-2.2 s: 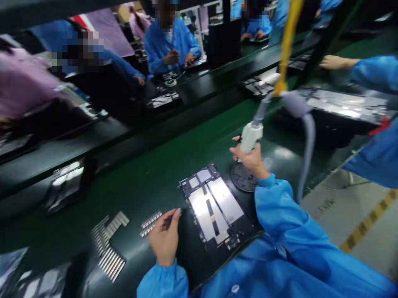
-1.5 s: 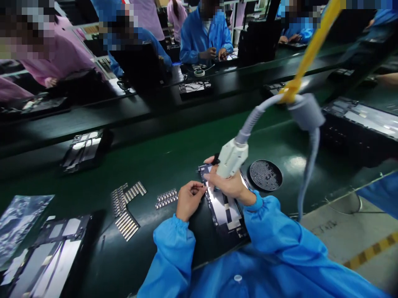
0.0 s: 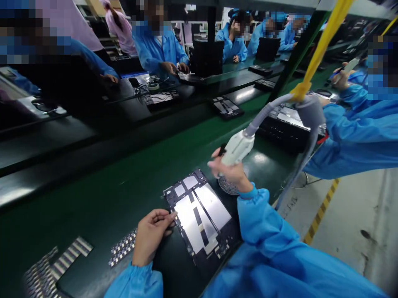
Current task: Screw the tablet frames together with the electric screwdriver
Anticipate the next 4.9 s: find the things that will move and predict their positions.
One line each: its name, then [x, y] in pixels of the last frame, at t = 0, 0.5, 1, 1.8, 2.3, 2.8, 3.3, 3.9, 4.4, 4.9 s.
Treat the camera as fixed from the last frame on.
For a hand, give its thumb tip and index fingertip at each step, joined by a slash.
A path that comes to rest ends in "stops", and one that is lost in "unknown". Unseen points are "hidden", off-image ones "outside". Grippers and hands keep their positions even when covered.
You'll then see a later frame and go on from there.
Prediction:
white electric screwdriver: [237, 149] [234, 141] [237, 142] [170, 180] [166, 187] [199, 164] [202, 174] [187, 183] [195, 177] [203, 171]
black tablet frame with silver panels: [199, 217] [198, 219] [202, 215] [211, 218] [212, 220] [202, 207] [123, 150] [89, 161] stops
black tablet frame with silver panels: [226, 107] [226, 107] [226, 107] [226, 107] [226, 107] [226, 107] [226, 107] [226, 107] [208, 98] [180, 183]
left hand: [178, 213]/[168, 215] [178, 213]/[167, 215] [178, 218]/[171, 220] [184, 229]/[181, 217] [187, 237]/[189, 231] [216, 250]/[214, 234] [131, 175]/[130, 167] [188, 157]/[189, 146] [186, 131]/[190, 121] [168, 234]/[178, 207]
right hand: [206, 164]/[211, 158] [217, 152]/[220, 147] [218, 152]/[222, 145] [149, 205]/[150, 195] [146, 213]/[150, 204] [167, 188]/[170, 172] [186, 192]/[185, 171] [185, 196]/[181, 179] unknown

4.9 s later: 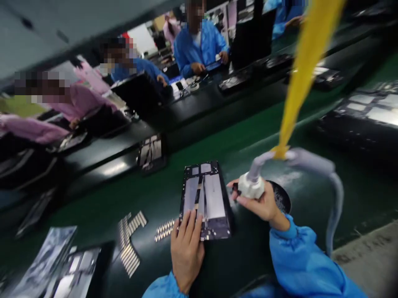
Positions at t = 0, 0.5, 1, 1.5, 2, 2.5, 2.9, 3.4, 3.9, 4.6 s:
white electric screwdriver: [232, 187] [243, 183] [252, 177] [247, 177] [292, 158] [275, 155] [276, 159] [247, 194] [194, 198] [193, 201]
black tablet frame with silver panels: [204, 199] [216, 227] [218, 225] [218, 225] [218, 222] [223, 220] [224, 221] [227, 220] [226, 225] [227, 226]
left hand: [195, 235]/[204, 214] [208, 255]/[195, 231] [163, 240]/[158, 234] [161, 236]/[163, 237] [206, 220]/[204, 220] [201, 224]/[196, 220] [192, 227]/[188, 224] [201, 216]/[201, 215] stops

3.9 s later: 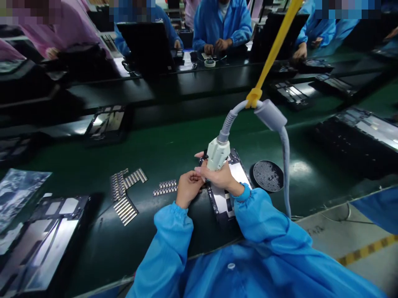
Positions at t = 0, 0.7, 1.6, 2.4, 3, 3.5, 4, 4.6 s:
white electric screwdriver: [218, 154] [214, 157] [288, 146] [291, 139] [302, 137] [228, 144] [222, 147] [214, 151]
right hand: [195, 168]/[196, 160] [193, 171]/[193, 161] [251, 152]/[256, 146] [268, 142]/[270, 139] [270, 140]/[274, 134] [203, 157]/[205, 148] [197, 160]/[201, 149] [193, 163]/[196, 156]

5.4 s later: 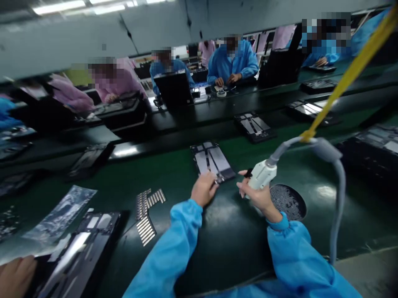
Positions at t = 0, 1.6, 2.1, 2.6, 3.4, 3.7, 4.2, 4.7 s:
white electric screwdriver: [261, 176] hidden [263, 170] [271, 171] [266, 171] [258, 170] [314, 162] [299, 162]
black tablet frame with silver panels: [211, 162] hidden [139, 147] stops
black tablet frame with silver panels: [254, 126] hidden [237, 204] [234, 215] [235, 214] [235, 214] [240, 214] [249, 215]

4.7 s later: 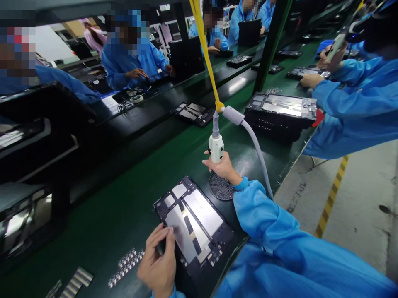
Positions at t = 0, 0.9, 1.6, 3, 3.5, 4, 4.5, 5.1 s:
white electric screwdriver: [216, 148] [174, 192] [152, 207] [217, 149] [216, 149] [152, 197] [151, 201] [148, 205]
black tablet frame with silver panels: [193, 225] [185, 236] [182, 240] [189, 227] [188, 228] [168, 252] [164, 258] [161, 260]
left hand: [171, 232]/[168, 233] [167, 225]/[168, 226] [166, 228]/[163, 224] [168, 223]/[161, 223] [165, 224]/[162, 223] [162, 222]/[164, 227] [162, 222]/[164, 226] [154, 228]/[158, 228]
right hand: [203, 161]/[206, 158] [143, 228]/[148, 206] [130, 241]/[133, 225] [200, 162]/[205, 157] [198, 162]/[202, 155] [129, 231]/[134, 217] [131, 231]/[134, 215] [127, 236]/[133, 221]

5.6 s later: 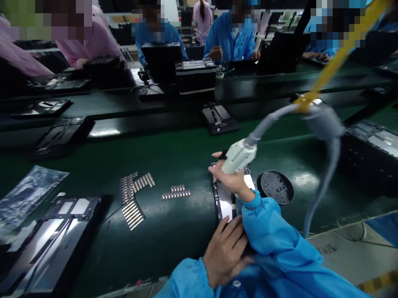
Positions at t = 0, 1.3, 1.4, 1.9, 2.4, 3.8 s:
white electric screwdriver: [239, 156] [244, 175] [244, 175] [258, 166] [274, 156] [301, 161]
black tablet frame with silver panels: [231, 201] [159, 123] stops
black tablet frame with silver panels: [218, 117] [207, 116] [206, 115] [205, 124] [226, 188] [271, 186]
left hand: [253, 254]/[250, 236] [216, 147]/[218, 140] [216, 143]/[218, 133] [213, 146]/[209, 131] [228, 237]/[229, 212] [231, 225]/[240, 208]
right hand: [210, 167]/[212, 159] [226, 180]/[227, 165] [225, 182]/[226, 167] unknown

